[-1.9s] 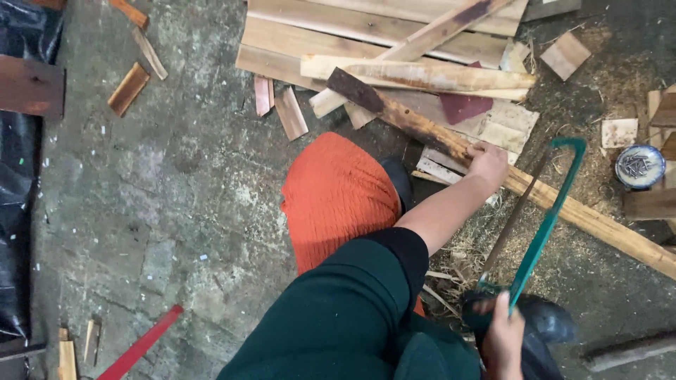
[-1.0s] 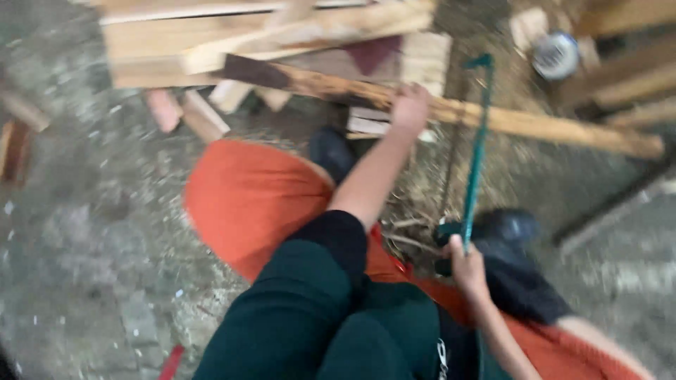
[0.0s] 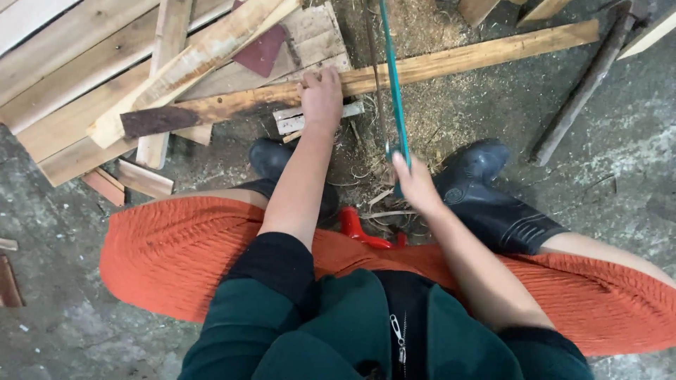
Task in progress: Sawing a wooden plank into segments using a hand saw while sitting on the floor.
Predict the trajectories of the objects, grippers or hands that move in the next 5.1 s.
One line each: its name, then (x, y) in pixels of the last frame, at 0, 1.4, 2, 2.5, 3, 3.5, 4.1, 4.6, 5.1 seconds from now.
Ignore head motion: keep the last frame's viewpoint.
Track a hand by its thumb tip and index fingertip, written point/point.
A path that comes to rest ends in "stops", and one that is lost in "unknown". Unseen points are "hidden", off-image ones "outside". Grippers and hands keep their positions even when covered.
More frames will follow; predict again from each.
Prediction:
long wooden plank with a dark end: (361, 80) (363, 83) (362, 84) (357, 92) (354, 92) (348, 89) (351, 85) (346, 85) (358, 85)
teal hacksaw: (393, 90) (399, 106) (396, 100) (405, 104) (410, 108) (411, 112) (414, 109) (407, 111) (407, 129)
left hand: (329, 88)/(325, 71) (333, 88)/(326, 81) (332, 87)/(325, 80) (344, 92)/(338, 75) (330, 95)/(342, 79) (328, 94)/(335, 74) (323, 89)/(340, 71) (320, 90)/(330, 71) (337, 84)/(327, 76)
right hand: (397, 157)/(395, 171) (401, 177)/(398, 192) (396, 162)/(396, 176) (419, 175)/(419, 197) (429, 184)/(427, 202) (433, 195)/(433, 215) (428, 192)/(427, 214) (421, 193)/(422, 216) (427, 220)/(428, 237)

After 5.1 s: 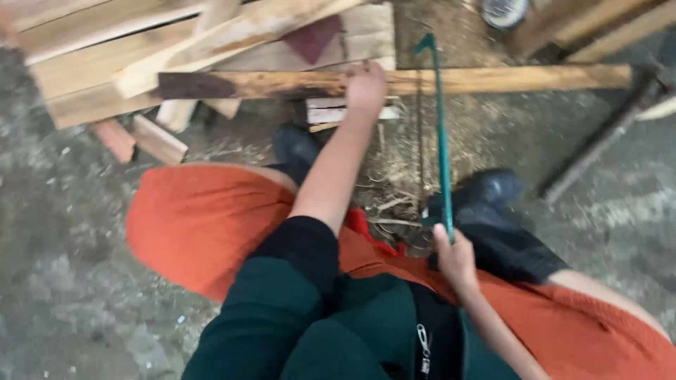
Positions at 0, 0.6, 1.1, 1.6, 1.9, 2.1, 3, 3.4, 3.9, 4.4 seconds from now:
long wooden plank with a dark end: (396, 82) (399, 79) (397, 80) (397, 76) (404, 76) (395, 76) (417, 75) (414, 82) (404, 81) (405, 87)
teal hacksaw: (438, 137) (432, 114) (430, 115) (434, 110) (438, 70) (435, 106) (433, 110) (428, 63) (435, 81) (441, 97)
left hand: (374, 77)/(367, 66) (372, 79)/(369, 65) (368, 78)/(365, 72) (369, 73)/(367, 66) (372, 71)/(369, 68) (372, 71)/(372, 68) (372, 70)/(370, 69) (361, 75)/(359, 62) (360, 78)/(359, 68) (357, 84)/(356, 71)
right hand: (440, 230)/(437, 247) (425, 206)/(420, 220) (425, 206)/(421, 220) (425, 196)/(421, 211) (426, 132)/(419, 149) (425, 199)/(422, 212) (423, 192)/(419, 204) (412, 157)/(412, 170) (418, 162)/(411, 171) (432, 162)/(423, 175)

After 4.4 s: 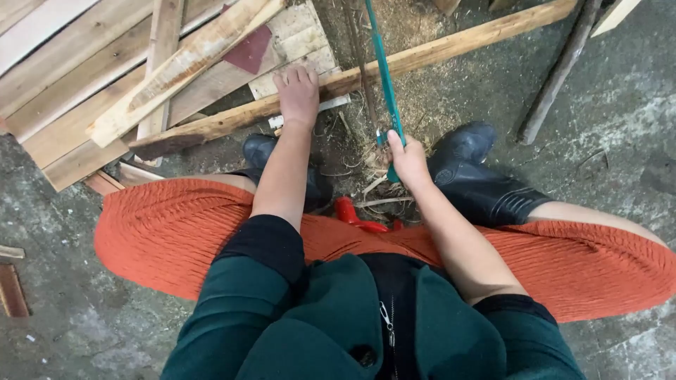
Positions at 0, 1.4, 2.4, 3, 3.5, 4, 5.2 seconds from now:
long wooden plank with a dark end: (357, 77) (356, 78) (352, 70) (351, 74) (351, 74) (351, 74) (318, 83)
teal hacksaw: (380, 72) (377, 84) (376, 81) (363, 53) (370, 51) (373, 57) (385, 87)
left hand: (310, 86)/(305, 74) (318, 87)/(317, 89) (313, 82)/(310, 80) (332, 36)/(328, 14) (320, 3)/outside unknown
right hand: (392, 134)/(388, 149) (388, 138)/(391, 159) (384, 137)/(386, 153) (380, 147)/(379, 160) (382, 146)/(379, 157) (383, 144)/(380, 156) (390, 139)/(388, 150)

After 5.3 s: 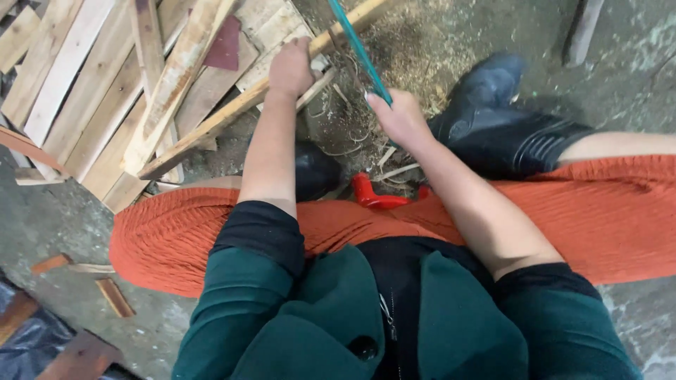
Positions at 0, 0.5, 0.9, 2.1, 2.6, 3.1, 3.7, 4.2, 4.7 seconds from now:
long wooden plank with a dark end: (290, 69) (277, 79) (276, 77) (147, 131) (136, 137) (136, 125) (121, 101) stops
teal hacksaw: (357, 49) (363, 67) (362, 61) outside outside outside outside stops
left hand: (316, 76)/(306, 50) (322, 78)/(307, 44) (322, 82)/(300, 52) (85, 197)/(88, 205) (132, 134)/(133, 140) (132, 116)/(116, 121) (141, 107)/(113, 72) (238, 152)/(223, 121) (244, 146)/(226, 122)
right hand: (374, 100)/(378, 115) (375, 104)/(381, 123) (378, 106)/(380, 122) (435, 76)/(428, 97) (425, 42)/(433, 33) (448, 38)/(459, 19) (333, 69)/(329, 59) (325, 69)/(319, 57) (331, 78)/(334, 70)

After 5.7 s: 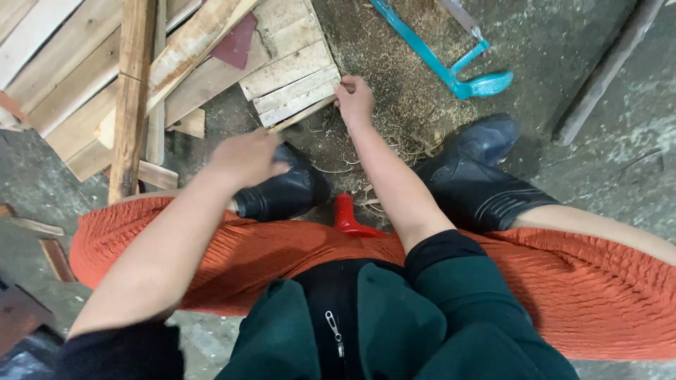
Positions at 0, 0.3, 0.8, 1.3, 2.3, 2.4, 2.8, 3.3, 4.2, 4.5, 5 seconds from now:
claw hammer with a long wooden handle: (610, 72) (610, 72) (623, 44) (582, 42) (339, 133) (340, 134) (344, 129) (341, 129) (348, 136) (352, 130) (367, 122)
left hand: (290, 165)/(275, 145) (314, 112)/(303, 103) (313, 106)/(305, 103) (308, 107)/(305, 109) (316, 90)/(322, 96) (319, 91)/(323, 95) (317, 94)/(320, 97) (317, 91)/(320, 95) (314, 91)/(318, 93) (313, 88)/(318, 92) (316, 84)/(316, 81)
right hand: (338, 86)/(344, 80) (409, 61)/(426, 45) (572, 115)/(614, 100) (516, 107)/(524, 113) (363, 154)/(370, 135) (365, 154)/(373, 135) (368, 150)/(378, 130) (367, 151)/(377, 135) (369, 150)/(379, 137) (369, 149)/(380, 134) (373, 138)/(385, 130)

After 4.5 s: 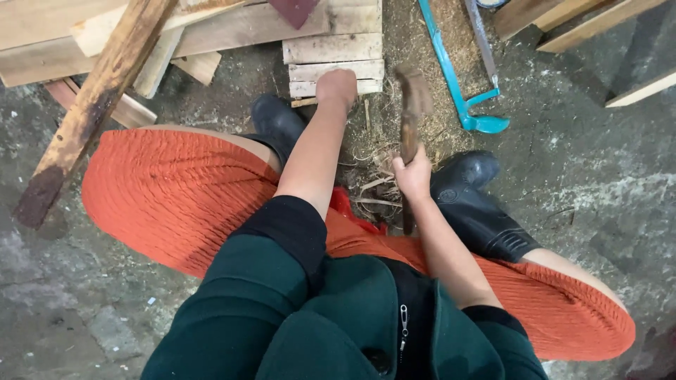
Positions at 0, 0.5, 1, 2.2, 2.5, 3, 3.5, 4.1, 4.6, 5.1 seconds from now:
claw hammer with a long wooden handle: (409, 139) (430, 137) (427, 139) (423, 137) (528, 95) (560, 163) (543, 170) (519, 149) (517, 132) (528, 126)
left hand: (345, 83)/(346, 88) (357, 81)/(356, 78) (356, 82)/(354, 77) (369, 86)/(371, 73) (344, 36)/(344, 16) outside (266, 100)/(254, 63) (276, 109)/(266, 67) (267, 104)/(264, 70) (284, 115)/(278, 84)
right hand: (397, 159)/(407, 148) (405, 150)/(415, 146) (400, 150)/(409, 149) (401, 150)/(408, 146) (481, 118)/(501, 110) (540, 150)/(554, 151) (521, 154)/(530, 156) (505, 166)/(513, 163) (502, 142)/(507, 140) (499, 132)/(499, 131)

